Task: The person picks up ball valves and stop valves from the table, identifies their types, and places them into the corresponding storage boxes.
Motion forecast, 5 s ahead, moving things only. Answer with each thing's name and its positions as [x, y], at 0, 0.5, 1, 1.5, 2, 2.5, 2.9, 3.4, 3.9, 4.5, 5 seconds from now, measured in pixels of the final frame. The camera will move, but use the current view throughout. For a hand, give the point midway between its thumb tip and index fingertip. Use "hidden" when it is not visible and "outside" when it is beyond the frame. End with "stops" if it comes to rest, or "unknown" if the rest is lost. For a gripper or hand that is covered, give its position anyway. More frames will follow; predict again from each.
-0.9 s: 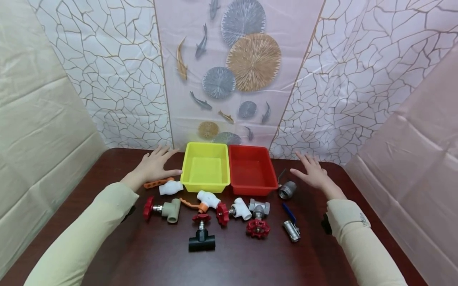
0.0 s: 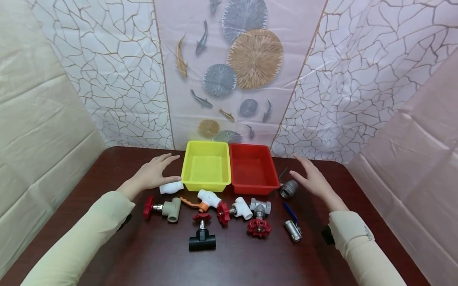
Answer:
white ball valve with orange lever: [170, 188] [170, 188] [174, 185] [174, 187] [174, 187] [167, 183] [162, 177] [161, 180] [158, 179] [154, 177] [182, 175]
left hand: [184, 167] [185, 177] [186, 184] [185, 187] [183, 185] [173, 184] [170, 179] [169, 183] [167, 183] [165, 180] [194, 177]
right hand: [296, 163] [292, 167] [283, 168] [281, 169] [281, 171] [284, 168] [283, 166] [282, 168] [280, 171] stops

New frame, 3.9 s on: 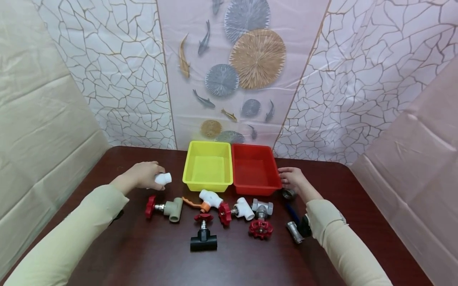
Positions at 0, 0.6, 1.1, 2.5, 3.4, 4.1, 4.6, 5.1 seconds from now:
white ball valve with orange lever: [160, 179] [157, 177] [184, 175] [246, 166] [257, 175] [261, 178] [261, 182] [259, 183]
left hand: [169, 183] [167, 179] [196, 177] [253, 170] [264, 177] [268, 179] [267, 181] [266, 182]

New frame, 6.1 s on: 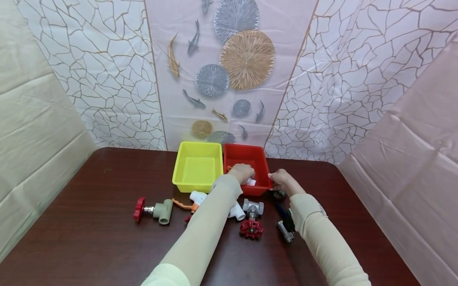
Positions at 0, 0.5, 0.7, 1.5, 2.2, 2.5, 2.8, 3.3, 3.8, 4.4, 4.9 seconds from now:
left hand: [254, 180] [247, 175] [237, 169] [196, 156] [186, 162] [185, 162] [185, 158] [180, 164] [175, 168] [155, 177] [140, 181]
right hand: [272, 175] [271, 175] [271, 175] [271, 174] [270, 174] [270, 174] [271, 173] [272, 171] [274, 172] [262, 172] [233, 184]

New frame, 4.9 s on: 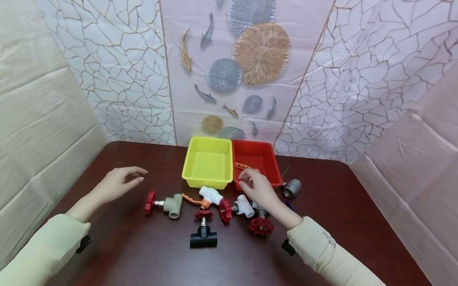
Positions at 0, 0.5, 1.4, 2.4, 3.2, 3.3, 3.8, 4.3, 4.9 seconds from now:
gray-green stop valve with red handwheel: [165, 204] [165, 204] [165, 204] [163, 205] [167, 200] [168, 198] [175, 194] [183, 185] [205, 168]
left hand: [151, 176] [138, 180] [126, 193] [132, 196] [133, 197] [134, 196] [144, 187] [158, 177] [183, 171]
right hand: [243, 181] [206, 206] [171, 206] [168, 210] [171, 203] [172, 201] [178, 196] [185, 187] [206, 171]

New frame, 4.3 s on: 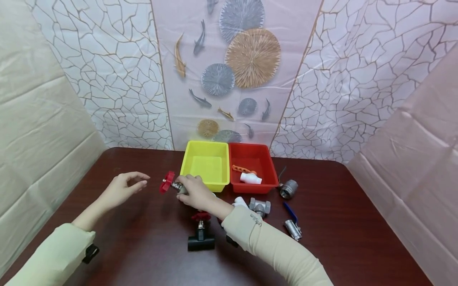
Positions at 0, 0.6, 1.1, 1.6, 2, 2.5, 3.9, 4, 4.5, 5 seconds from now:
gray-green stop valve with red handwheel: [180, 188] [201, 170] [220, 165] [230, 164] [232, 165] [233, 166] [211, 156] [209, 155] [208, 159] [207, 167]
left hand: [155, 180] [179, 174] [190, 160] [187, 150] [187, 155] [188, 163] stops
right hand: [182, 189] [202, 173] [220, 167] [230, 167] [232, 167] [234, 168] [212, 159] [211, 158] [211, 161] [212, 168]

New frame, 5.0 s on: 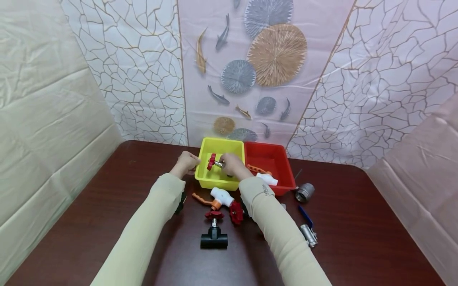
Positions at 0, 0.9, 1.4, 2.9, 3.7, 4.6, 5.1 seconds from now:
right hand: [227, 167] [224, 174] [224, 174] [220, 174] [223, 169] [249, 166] [268, 174]

